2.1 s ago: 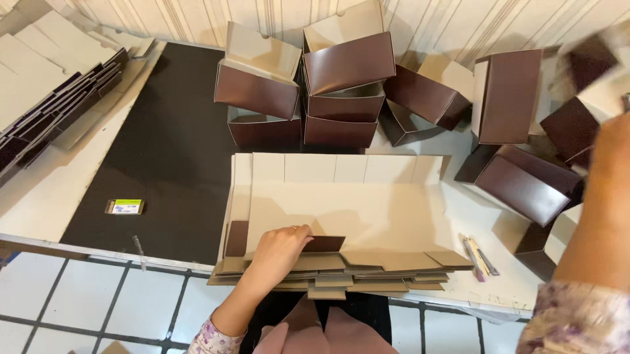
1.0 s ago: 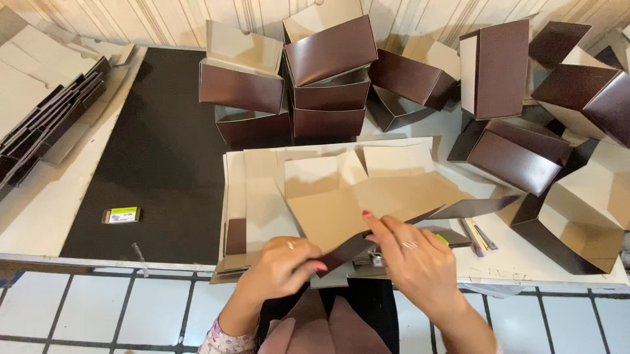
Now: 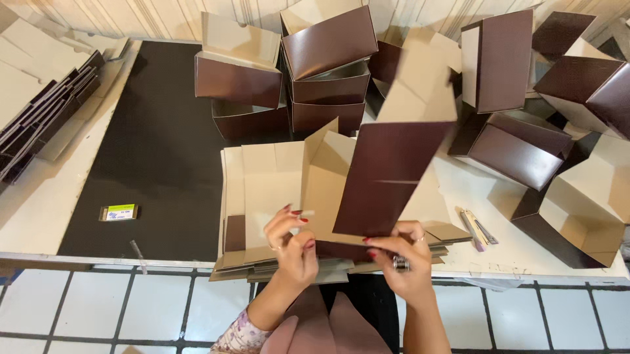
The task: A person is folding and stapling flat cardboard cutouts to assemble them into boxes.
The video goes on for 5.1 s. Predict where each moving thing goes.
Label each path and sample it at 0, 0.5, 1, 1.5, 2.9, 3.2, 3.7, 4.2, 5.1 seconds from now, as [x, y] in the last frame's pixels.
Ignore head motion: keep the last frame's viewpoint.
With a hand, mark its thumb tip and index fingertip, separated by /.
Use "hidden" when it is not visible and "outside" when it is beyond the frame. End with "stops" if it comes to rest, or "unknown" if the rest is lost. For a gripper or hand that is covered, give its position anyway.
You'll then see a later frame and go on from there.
brown cardboard box blank with label: [369, 187] [362, 186] [372, 183] [367, 176] [377, 178] [367, 181] [346, 194] [355, 191] [354, 188]
green and metal stapler: [401, 263] [410, 240] [380, 252] [383, 236] [477, 183] [458, 213] [399, 266] [400, 254] [392, 244]
left hand: [308, 239]/[315, 239] [350, 236]/[349, 237] [362, 241]/[358, 243] [362, 251]/[360, 244] [316, 237]/[319, 240] [306, 230]/[307, 232] [328, 241]/[331, 235] [371, 246]/[362, 248] [365, 245]/[362, 242]
right hand: [374, 254]/[372, 244] [400, 240]/[391, 222] [364, 253]/[370, 240] [371, 222]/[382, 243] [451, 170]/[471, 154] [433, 200]/[443, 202] [382, 252]/[379, 252] [409, 270]/[389, 248] [399, 236]/[385, 242]

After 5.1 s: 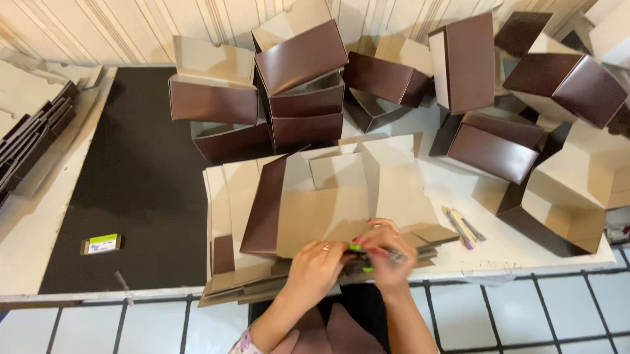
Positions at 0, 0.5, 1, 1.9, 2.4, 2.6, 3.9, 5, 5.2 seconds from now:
brown cardboard box blank with label: [335, 202] [332, 250] [364, 225] [374, 207] [354, 208] [327, 214] [325, 188] [370, 208] [369, 206]
green and metal stapler: [376, 256] [373, 283] [370, 308] [379, 271] [386, 269] [448, 278] [398, 196] [477, 231] [451, 222]
left hand: [352, 258]/[348, 255] [264, 294]/[277, 290] [310, 251]/[297, 221] [351, 280]/[350, 281] [343, 270]/[338, 266] [301, 251]/[296, 243] [346, 228]/[352, 207] [402, 240]/[396, 230] [401, 238]/[397, 228]
right hand: [382, 247]/[370, 254] [404, 221]/[394, 211] [369, 286]/[365, 294] [362, 275]/[364, 278] [397, 274]/[378, 274] [427, 256]/[407, 249] [376, 200]/[401, 154] [452, 216]/[451, 205] [441, 216]/[438, 218]

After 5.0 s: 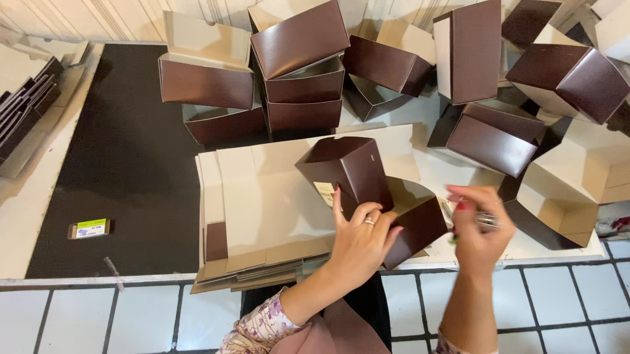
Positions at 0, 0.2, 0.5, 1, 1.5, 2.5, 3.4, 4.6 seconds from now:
brown cardboard box blank with label: [369, 197] [368, 195] [369, 191] [362, 189] [361, 189] [359, 183] [353, 177] [349, 176]
green and metal stapler: [477, 222] [451, 212] [454, 195] [405, 183] [395, 190] [400, 193] [411, 226] [385, 217]
left hand: [401, 229]/[395, 219] [400, 227]/[396, 217] [399, 225]/[396, 217] [394, 223]/[390, 216] [394, 228]/[383, 205] [396, 234]/[377, 207] [380, 231]/[374, 223] [353, 211]/[353, 211]
right hand: [452, 206]/[452, 195] [441, 206]/[438, 208] [443, 192]/[424, 197] [391, 190]/[422, 207] [377, 198]/[402, 219] [381, 190]/[389, 203] [400, 229]/[391, 207] [376, 218]/[374, 209]

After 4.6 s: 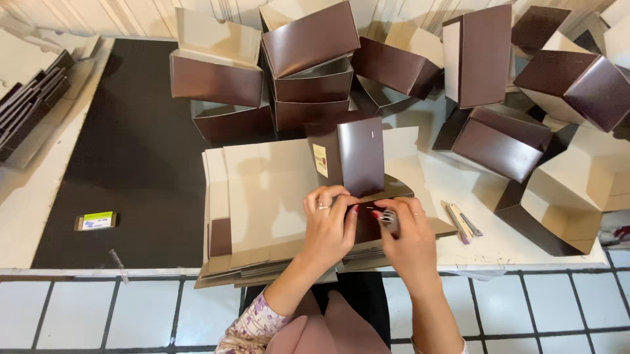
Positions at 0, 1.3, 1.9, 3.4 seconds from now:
brown cardboard box blank with label: [354, 177] [361, 180] [352, 163] [447, 59]
green and metal stapler: [389, 219] [389, 241] [397, 212] hidden
left hand: [356, 212]/[357, 212] [353, 231]/[352, 235] [348, 233]/[352, 234] [313, 260]/[316, 232]
right hand: [380, 220]/[378, 211] [389, 258]/[373, 231] [379, 208]/[385, 227] [498, 79]/[487, 66]

